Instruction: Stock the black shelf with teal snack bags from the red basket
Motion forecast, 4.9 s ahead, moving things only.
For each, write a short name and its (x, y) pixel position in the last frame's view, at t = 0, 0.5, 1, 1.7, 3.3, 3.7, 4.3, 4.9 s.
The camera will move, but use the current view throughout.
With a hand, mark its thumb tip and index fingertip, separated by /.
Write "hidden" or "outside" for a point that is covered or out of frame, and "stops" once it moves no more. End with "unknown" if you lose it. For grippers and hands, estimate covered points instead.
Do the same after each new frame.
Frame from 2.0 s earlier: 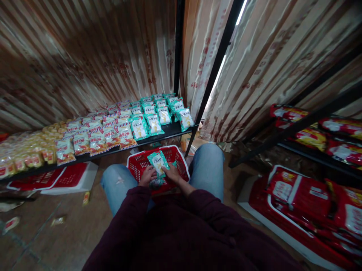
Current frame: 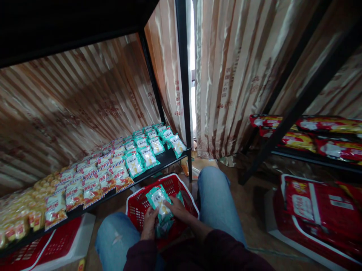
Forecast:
teal snack bag: (159, 202) (159, 198) (164, 183) (161, 161) (162, 147) (162, 147) stops
left hand: (160, 207)/(158, 205) (160, 203)/(157, 199) (166, 192)/(161, 187) (162, 167)/(156, 166) (164, 153)/(158, 150) unknown
right hand: (164, 201)/(164, 203) (167, 192)/(166, 199) unknown

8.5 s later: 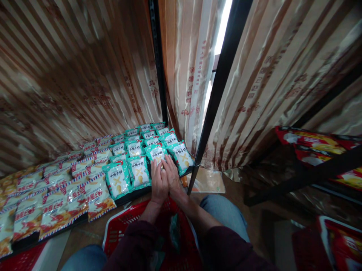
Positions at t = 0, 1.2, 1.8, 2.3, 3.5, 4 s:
left hand: (163, 171)/(161, 163) (147, 181)/(145, 172) stops
right hand: (165, 171)/(161, 161) (151, 181)/(144, 171) (150, 178)/(143, 168) (149, 178)/(143, 169) (150, 178)/(144, 167) (150, 177)/(145, 166)

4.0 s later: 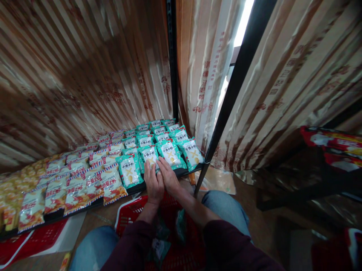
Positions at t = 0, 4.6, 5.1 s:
teal snack bag: (161, 249) (149, 242) (145, 246)
left hand: (158, 173)/(156, 164) (143, 229)/(143, 229) (148, 231)/(145, 227)
right hand: (160, 171)/(155, 160) (163, 235)/(164, 220) unknown

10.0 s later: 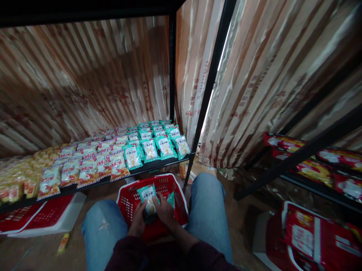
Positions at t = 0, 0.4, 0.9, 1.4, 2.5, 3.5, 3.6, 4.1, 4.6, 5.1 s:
teal snack bag: (148, 199) (154, 190) (163, 171) (165, 155) (165, 149) stops
left hand: (148, 200)/(147, 199) (152, 190)/(152, 189) (161, 169)/(159, 169) (163, 153)/(161, 154) (167, 155)/(162, 150) (165, 154)/(157, 148) (166, 153)/(158, 148) (166, 152)/(157, 146) (168, 157)/(164, 149) (168, 156)/(165, 149)
right hand: (156, 198)/(157, 193) (160, 188)/(160, 186) (167, 168)/(167, 165) (168, 157)/(169, 152) (169, 152)/(170, 149) (169, 152)/(170, 147) (170, 153)/(172, 145) (171, 154)/(170, 145) stops

